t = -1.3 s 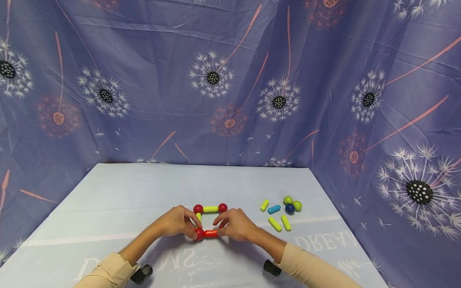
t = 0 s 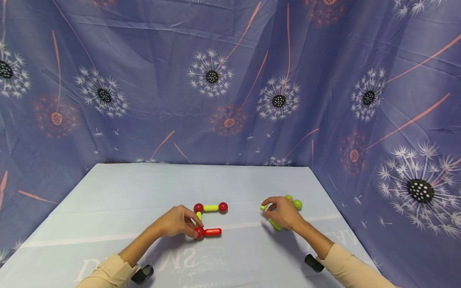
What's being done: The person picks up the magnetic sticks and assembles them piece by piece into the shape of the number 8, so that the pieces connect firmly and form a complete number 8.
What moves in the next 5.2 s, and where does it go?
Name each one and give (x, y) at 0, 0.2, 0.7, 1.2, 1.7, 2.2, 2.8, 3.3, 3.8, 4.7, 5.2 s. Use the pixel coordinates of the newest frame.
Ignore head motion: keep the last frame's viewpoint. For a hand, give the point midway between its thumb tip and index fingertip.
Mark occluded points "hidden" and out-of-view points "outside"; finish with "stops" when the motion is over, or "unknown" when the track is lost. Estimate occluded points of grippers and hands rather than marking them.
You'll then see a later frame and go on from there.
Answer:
dark blue magnetic ball: (290, 208) (290, 208) (290, 208) (290, 208) (289, 207) (289, 210) (289, 210) (288, 210) (285, 207) (254, 216) (239, 224)
right hand: (263, 212) (268, 214) (280, 209) (293, 206) (292, 209) (291, 212) (291, 213) (291, 213) (286, 209) (254, 220) (238, 228)

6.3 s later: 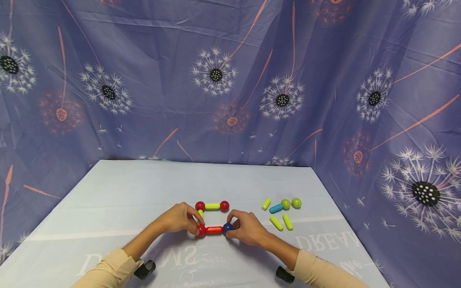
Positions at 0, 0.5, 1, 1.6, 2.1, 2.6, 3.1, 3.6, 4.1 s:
right hand: (227, 233) (226, 233) (233, 219) (255, 201) (263, 200) stops

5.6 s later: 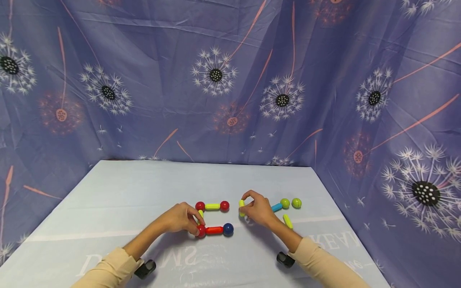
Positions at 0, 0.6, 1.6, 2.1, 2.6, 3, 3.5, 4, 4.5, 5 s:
magnetic frame of sticks and red balls: (213, 218) (213, 218) (213, 218) (214, 218) (214, 218) (214, 219) (213, 219) (213, 219) (214, 217) (215, 206)
dark blue magnetic ball: (228, 230) (228, 230) (228, 230) (228, 230) (228, 230) (228, 230) (228, 230) (227, 231) (228, 228) (229, 215)
lime green magnetic stick: (242, 208) (233, 212) (227, 214) (227, 216) (226, 217) (226, 217) (226, 217) (226, 217) (226, 215) (227, 204)
left hand: (199, 233) (199, 233) (199, 233) (199, 233) (199, 233) (199, 233) (198, 232) (198, 233) (199, 231) (203, 218)
right hand: (241, 207) (231, 212) (226, 211) (224, 212) (224, 212) (224, 213) (224, 213) (225, 221) (226, 229) (228, 216)

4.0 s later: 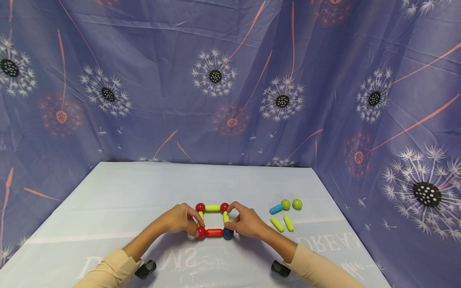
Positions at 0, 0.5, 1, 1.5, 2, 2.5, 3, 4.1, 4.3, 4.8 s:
magnetic frame of sticks and red balls: (213, 220) (214, 219) (215, 207) (216, 201) stops
dark blue magnetic ball: (228, 233) (228, 230) (229, 216) (229, 210) stops
lime green magnetic stick: (226, 218) (226, 216) (227, 205) (228, 199) stops
left hand: (199, 235) (199, 232) (203, 219) (204, 211) stops
right hand: (226, 223) (227, 231) (228, 218) (228, 211) (228, 211) (232, 208) (254, 202) (285, 201) stops

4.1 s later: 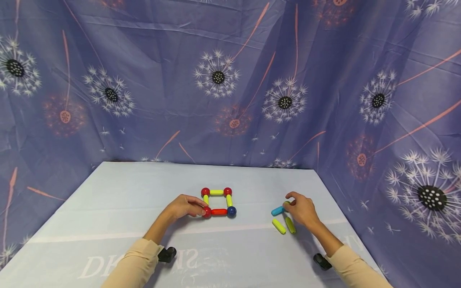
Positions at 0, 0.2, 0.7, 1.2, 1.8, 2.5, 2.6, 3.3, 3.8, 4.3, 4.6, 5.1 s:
lime green magnetic ball: (287, 206) (287, 206) (287, 206) (287, 205) (286, 207) (286, 206) (286, 206) (286, 202) (282, 201) (268, 202) (262, 203) (263, 211)
right hand: (287, 203) (287, 203) (286, 204) (286, 205) (284, 207) (286, 207) (285, 206) (286, 203) (281, 201) (267, 202) (261, 203) (261, 213)

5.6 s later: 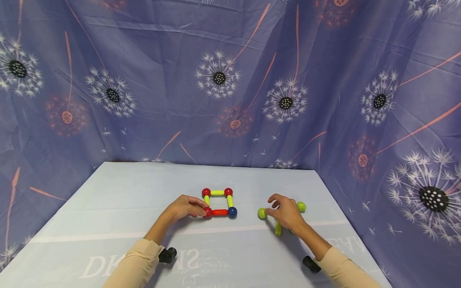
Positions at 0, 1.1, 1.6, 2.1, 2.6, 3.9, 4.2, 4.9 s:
lime green magnetic stick: (278, 228) (279, 228) (280, 228) (275, 219) (257, 218) (218, 223) (214, 223) (213, 222)
right hand: (268, 209) (279, 223) (281, 223) (275, 215) (255, 216) (218, 225) (214, 226) (212, 226)

